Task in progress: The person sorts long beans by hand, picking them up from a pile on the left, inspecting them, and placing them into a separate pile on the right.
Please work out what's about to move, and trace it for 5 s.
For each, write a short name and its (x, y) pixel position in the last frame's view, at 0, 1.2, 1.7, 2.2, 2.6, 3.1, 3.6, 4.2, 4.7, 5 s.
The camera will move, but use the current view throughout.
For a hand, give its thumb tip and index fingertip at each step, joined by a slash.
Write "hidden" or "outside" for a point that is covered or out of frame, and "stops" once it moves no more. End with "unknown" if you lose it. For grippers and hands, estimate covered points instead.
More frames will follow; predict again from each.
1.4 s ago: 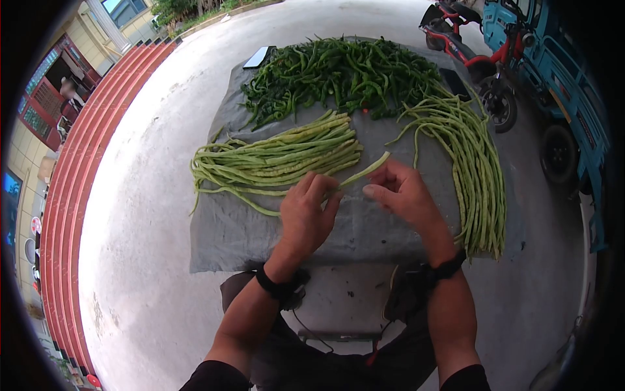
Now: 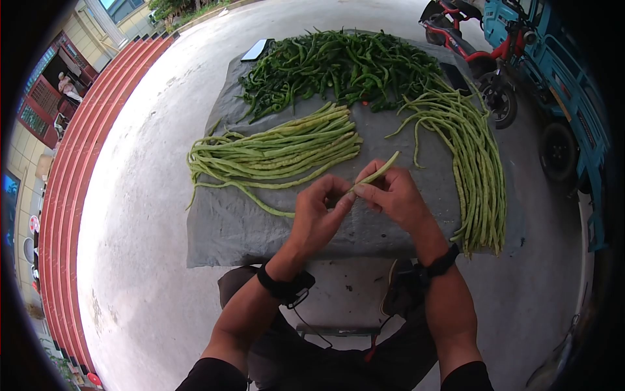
long green bean: (291, 215) (293, 218) (295, 223) (316, 202) (320, 200) (312, 193) (322, 181) (299, 193) stops
left hand: (353, 194)/(348, 194) (355, 193)/(356, 196) (360, 198)/(357, 198) (346, 197)/(342, 187) (349, 199)/(348, 192) (342, 194)/(340, 183) (334, 184)/(329, 175) (337, 191)/(333, 182) (329, 188)/(326, 179) (320, 187)/(319, 177)
right hand: (356, 187)/(359, 186) (373, 168)/(378, 174) (373, 172)/(380, 173) (417, 154)/(423, 157) (377, 193)/(382, 180) (372, 190)/(374, 181) (394, 181)/(396, 169) (382, 196)/(388, 187) (398, 192)/(403, 185) (412, 191)/(414, 185)

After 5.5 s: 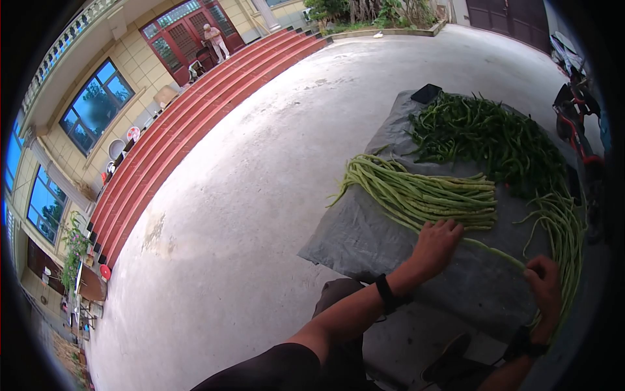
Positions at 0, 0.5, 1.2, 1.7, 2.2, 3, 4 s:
long green bean: (457, 238) (459, 229) (465, 218) (465, 213) (467, 212) (547, 205) (573, 268)
left hand: (454, 240)/(455, 234) (455, 230)/(454, 226) (460, 226)/(465, 209) (461, 228)/(465, 199) (464, 231)/(467, 199) (547, 198)/(547, 180) (575, 238)/(574, 228)
right hand: (527, 277)/(531, 273) (529, 278)/(533, 274) (534, 276)/(538, 271) (533, 278)/(538, 271) (533, 278)/(538, 273) (549, 298)/(554, 296) (563, 312)/(566, 317)

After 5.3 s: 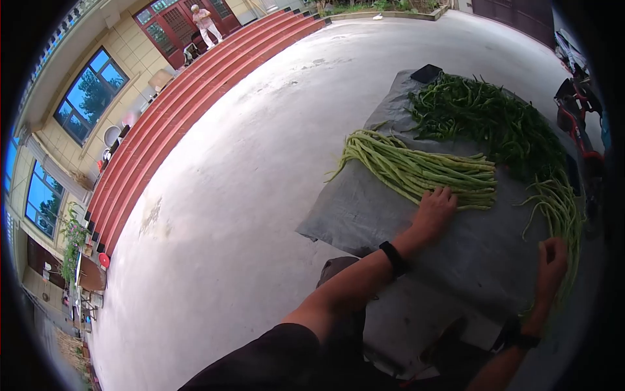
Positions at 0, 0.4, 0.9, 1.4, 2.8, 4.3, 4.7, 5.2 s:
long green bean: (415, 199) (410, 190) (413, 191) (424, 202) (467, 194) (480, 203) (495, 219) (517, 224)
left hand: (447, 209)/(449, 202) (454, 214)/(456, 206) (463, 229)/(466, 220) (474, 248)/(477, 237) (472, 196)/(480, 192) (461, 180)/(469, 176) (479, 196)/(489, 195) (497, 207)/(505, 204)
right hand: (543, 245)/(546, 248) (494, 240)/(499, 220) (478, 239)/(481, 228) (522, 243)/(524, 236) (556, 241)/(556, 240) (506, 276)/(510, 270) (527, 287)/(529, 285) (533, 273)/(539, 260)

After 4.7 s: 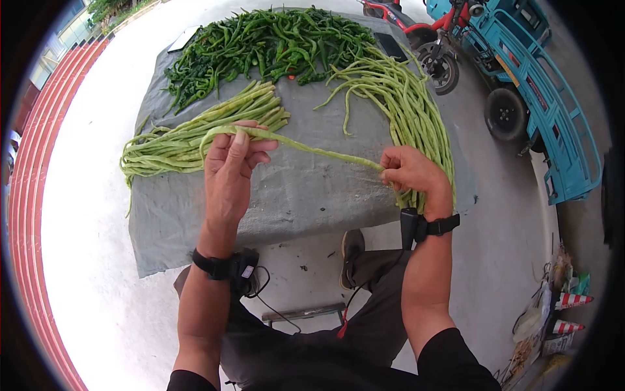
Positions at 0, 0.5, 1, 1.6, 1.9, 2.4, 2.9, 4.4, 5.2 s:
long green bean: (283, 140) (308, 131) (322, 129) (399, 147) (399, 147) (399, 147) hidden hidden hidden
long green bean: hidden hidden hidden hidden hidden hidden hidden (200, 161) (216, 158)
left hand: (237, 133)/(254, 122) (271, 128)/(284, 118) (288, 134)/(294, 118) (286, 153)/(288, 141) (293, 169)/(297, 162) (296, 178)/(297, 170) (257, 172)/(250, 159) (213, 161)/(211, 155) (239, 157)/(233, 151)
right hand: (384, 176)/(386, 173) (380, 161)/(379, 144) (331, 136)/(329, 128) (435, 105)/(441, 98) (412, 131)/(411, 131) (392, 150)/(398, 146) (375, 152)/(380, 145) (359, 153)/(364, 147) (338, 129)/(339, 115)

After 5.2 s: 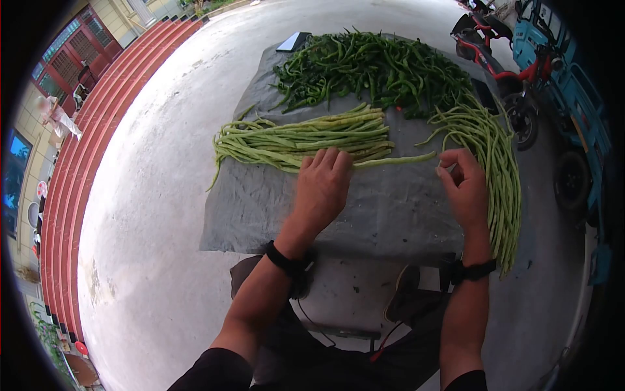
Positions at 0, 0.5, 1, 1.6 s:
long green bean: (327, 167) (312, 171) (339, 153) (371, 170)
left hand: (348, 173)/(346, 166) (367, 187)/(367, 181) (386, 199)/(384, 183) (354, 165)/(359, 162)
right hand: (440, 172)/(443, 160) (400, 193)/(402, 181) (441, 174)/(445, 167) (458, 200)/(459, 198)

